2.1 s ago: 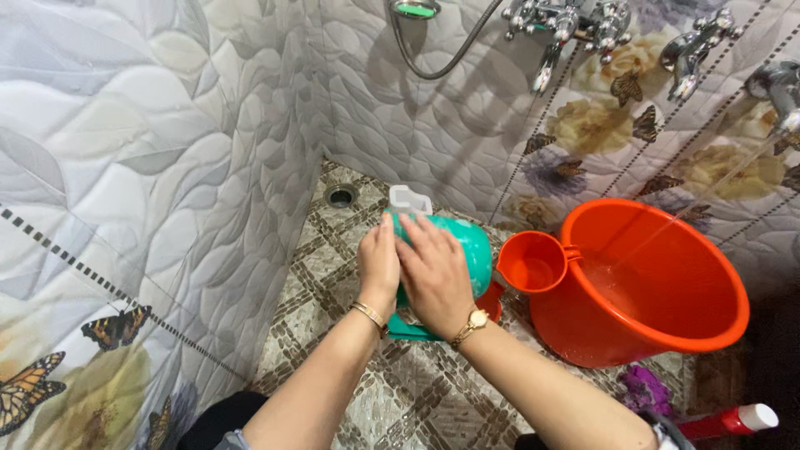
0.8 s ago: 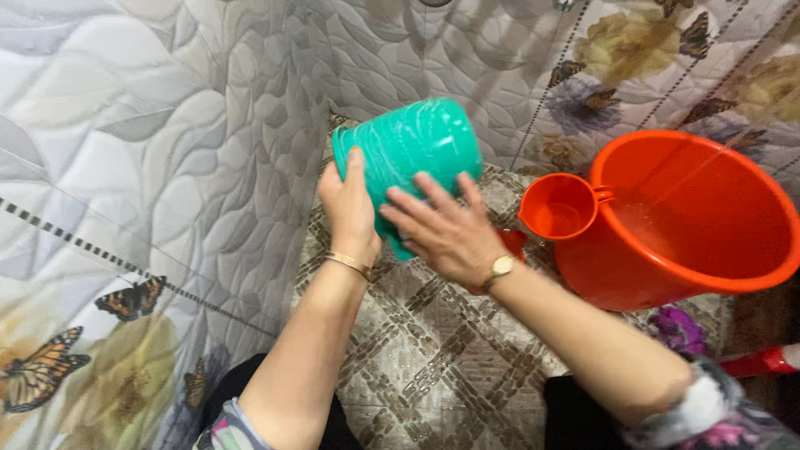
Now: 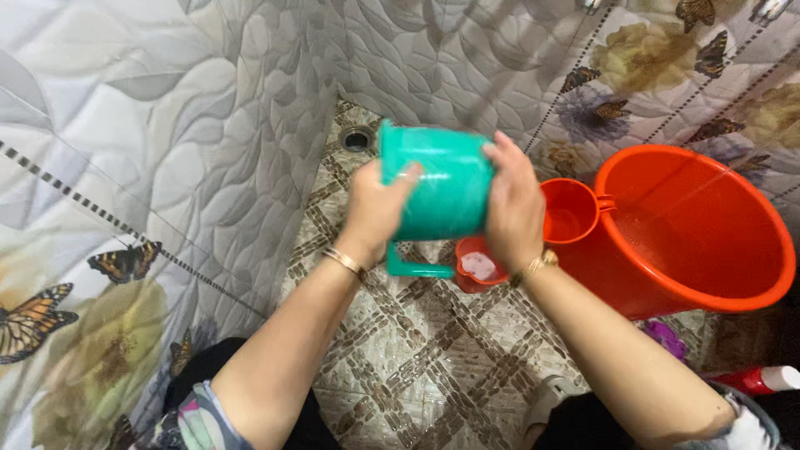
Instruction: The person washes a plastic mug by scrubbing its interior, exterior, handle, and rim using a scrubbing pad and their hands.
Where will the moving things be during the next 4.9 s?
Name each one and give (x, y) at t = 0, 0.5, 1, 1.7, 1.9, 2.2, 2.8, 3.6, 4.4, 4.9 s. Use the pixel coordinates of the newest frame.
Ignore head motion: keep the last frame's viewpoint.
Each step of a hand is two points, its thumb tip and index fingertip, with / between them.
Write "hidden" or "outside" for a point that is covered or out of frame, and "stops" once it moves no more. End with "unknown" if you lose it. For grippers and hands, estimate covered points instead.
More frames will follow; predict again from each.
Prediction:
teal plastic mug: (435, 185) (452, 203) (450, 200) (448, 196) (441, 206) (455, 190) (456, 194) (431, 177) (425, 171) (428, 163)
left hand: (418, 171)/(417, 174) (394, 162)/(419, 186) (391, 158)/(414, 177) (422, 170)/(432, 195) (443, 193)/(430, 206) (409, 158)/(417, 184) (413, 178)/(419, 174) (432, 192)/(436, 166) (431, 186)/(437, 157) (422, 146)/(444, 146)
right hand: (500, 168)/(486, 151) (408, 226)/(401, 182) (408, 219)/(398, 166) (444, 167)/(437, 147) (451, 148)/(441, 140) (429, 176)/(418, 154) (443, 207)/(433, 187) (449, 193)/(427, 174) (482, 138)/(467, 118) (449, 174)/(444, 144)

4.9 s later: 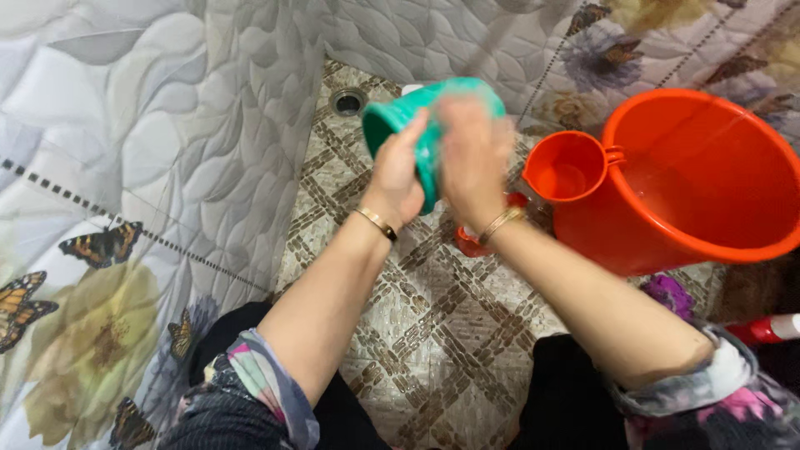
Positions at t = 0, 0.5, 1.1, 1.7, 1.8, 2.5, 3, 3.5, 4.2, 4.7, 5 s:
teal plastic mug: (429, 131) (424, 153) (425, 212) (453, 195) (442, 191) (464, 197) (457, 184) (464, 188) (476, 195) (475, 215) (473, 231)
left hand: (421, 113)/(446, 113) (431, 118)/(456, 123) (416, 204)/(438, 203) (415, 184)/(444, 177) (470, 209)/(456, 224) (440, 194)/(433, 207) (420, 188)/(416, 201) (468, 208)/(466, 207) (519, 260)/(504, 240) (459, 216)/(480, 199) (460, 232)/(478, 208)
right hand: (450, 143)/(445, 111) (448, 139)/(443, 113) (440, 194)/(432, 180) (438, 209)/(429, 185) (486, 145)/(479, 138) (454, 145)/(450, 124) (447, 138)/(444, 108) (546, 150)/(539, 119) (555, 151)/(538, 135) (523, 194)/(519, 158) (502, 217)/(497, 187)

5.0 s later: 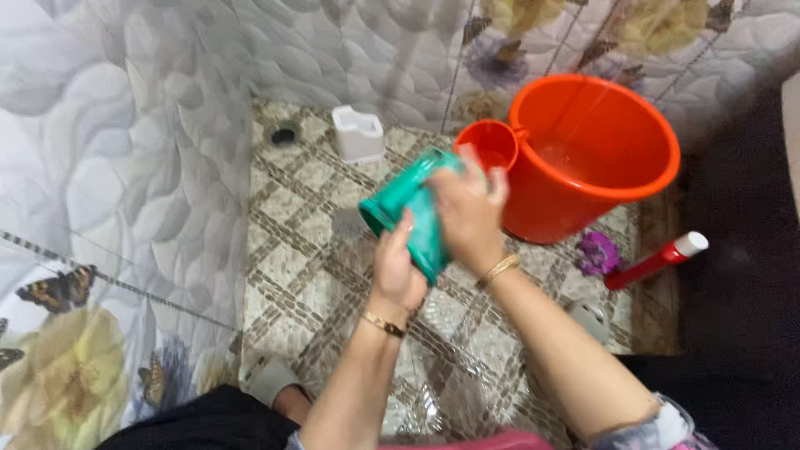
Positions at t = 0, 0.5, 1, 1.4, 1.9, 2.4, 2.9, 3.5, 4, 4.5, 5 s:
teal plastic mug: (419, 210) (438, 194) (458, 213) (442, 217) (412, 242) (415, 195) (408, 189) (381, 216) (375, 225) (377, 215) (375, 212)
left hand: (407, 212)/(420, 189) (429, 217)/(422, 197) (475, 273)/(467, 255) (416, 225)/(416, 199) (405, 238)/(409, 208) (444, 252)/(429, 242) (410, 220)/(402, 211) (354, 211)/(357, 214) (321, 225)/(332, 214) (322, 228)/(329, 211) (321, 228)/(322, 211)
right hand: (441, 191)/(430, 166) (509, 145)/(491, 136) (491, 159)/(473, 169) (502, 203)/(501, 178) (463, 212)/(460, 193) (452, 150)/(441, 165) (468, 149)/(466, 133) (420, 201)/(425, 176) (422, 217)/(426, 181) (442, 200)/(437, 185) (454, 206)/(450, 200)

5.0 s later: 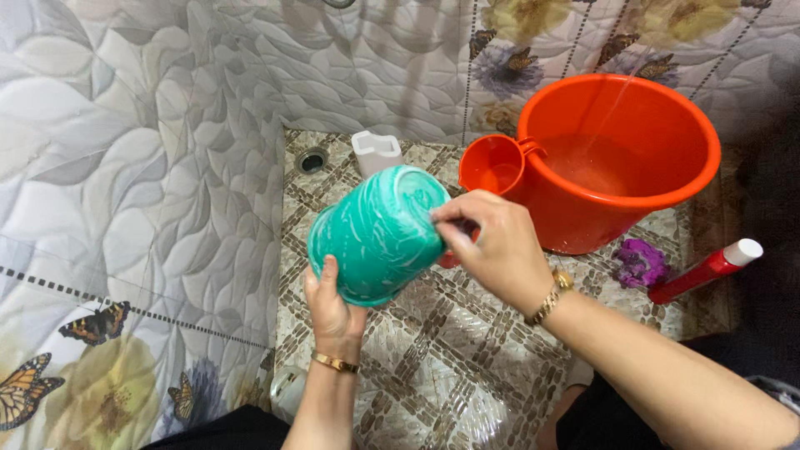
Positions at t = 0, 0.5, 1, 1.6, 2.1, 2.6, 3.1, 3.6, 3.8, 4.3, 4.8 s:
teal plastic mug: (380, 235) (385, 236) (392, 241) (387, 238) (398, 256) (391, 252) (386, 252) (412, 275) (418, 279) stops
small grey scrubbing pad: (438, 219) (435, 214) (446, 189) (429, 192) (419, 233) (440, 216) (448, 218) (442, 249) (441, 257) (438, 273) (434, 262)
left hand: (329, 255)/(332, 237) (341, 255)/(338, 235) (340, 258)/(342, 235) (326, 255)/(338, 232) (341, 253)/(355, 233) (343, 257)/(345, 233) (346, 259)/(346, 236) (389, 283)/(380, 264) (409, 289)/(397, 265) (423, 282)/(390, 269) (426, 285)/(397, 271)
right hand: (445, 229)/(442, 223) (446, 213)/(443, 208) (448, 188)/(447, 184) (444, 201)/(441, 186) (448, 238)/(430, 237) (448, 219)/(443, 209) (450, 215)/(448, 207) (433, 253)/(434, 236) (429, 268)/(429, 253) (436, 273)/(443, 271) (429, 263)/(429, 261)

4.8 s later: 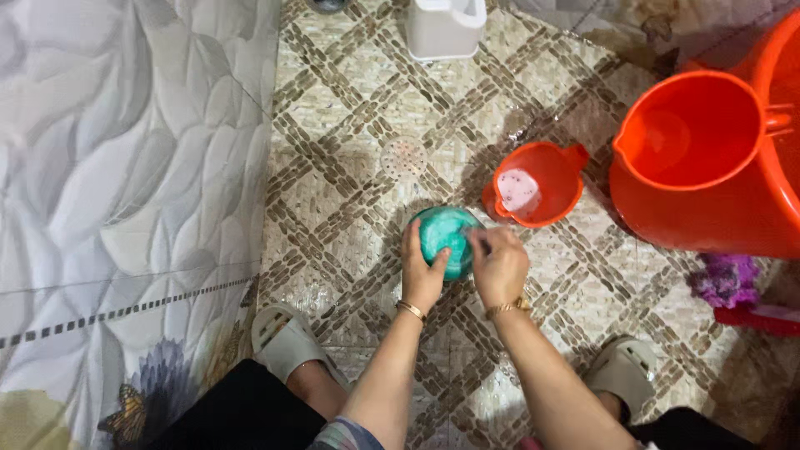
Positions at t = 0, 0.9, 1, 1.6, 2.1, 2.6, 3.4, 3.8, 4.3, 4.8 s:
teal plastic mug: (446, 241) (450, 237) (444, 248) (447, 244) (451, 241) (434, 257) (439, 256) (430, 268) (434, 266) (422, 255)
left hand: (447, 252)/(414, 221) (449, 256)/(417, 223) (445, 254)/(417, 220) (451, 258)/(426, 219) (455, 250)/(429, 218) (431, 267)/(415, 225) (453, 266)/(420, 242) (437, 278)/(405, 244) (430, 273)/(410, 238) (439, 269)/(406, 243)
right hand: (469, 238)/(469, 235) (437, 237)/(431, 232) (448, 241)/(436, 234) (446, 238)/(445, 237) (459, 213)/(465, 213) (424, 267)/(414, 264) (464, 236)/(467, 235) (424, 277)/(419, 275) (426, 271)/(425, 269) (429, 253)/(426, 249)

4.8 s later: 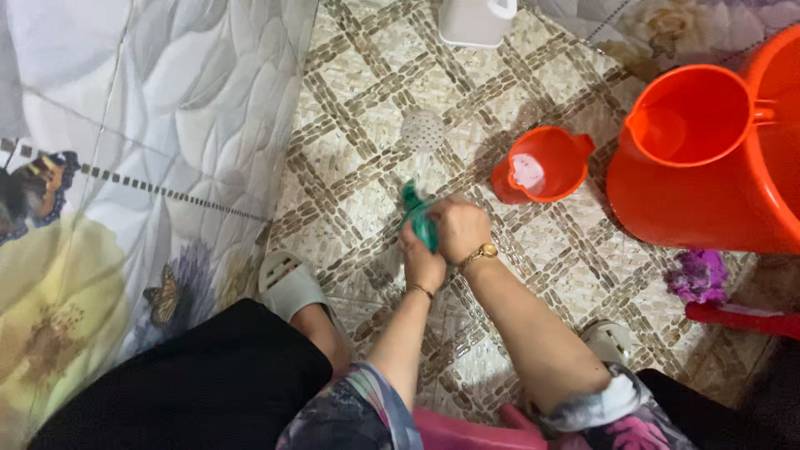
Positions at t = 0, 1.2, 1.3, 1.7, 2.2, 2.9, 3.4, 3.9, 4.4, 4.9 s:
teal plastic mug: (428, 225) (437, 237) (442, 246) (417, 244) (433, 245) (463, 266) (457, 264) (507, 218) (522, 147) (540, 111)
small grey scrubbing pad: hidden hidden hidden hidden hidden (478, 259) (488, 256) (602, 212) (614, 143) (573, 148)
left hand: (442, 239)/(413, 212) (442, 249)/(424, 214) (445, 251)/(425, 216) (410, 240)/(398, 229) (440, 247)/(407, 215) (423, 265)/(409, 256) (439, 250)/(427, 259) (459, 190)/(479, 189) (488, 121)/(537, 116) (534, 176)/(548, 151)
right hand: (439, 217)/(436, 214) (443, 237)/(443, 230) (444, 239)/(442, 234) (429, 237)/(422, 235) (457, 249)/(462, 250) (482, 267)/(479, 260) (493, 259)/(490, 256) (617, 212)/(613, 201) (624, 155)/(625, 136) (604, 179)/(589, 150)

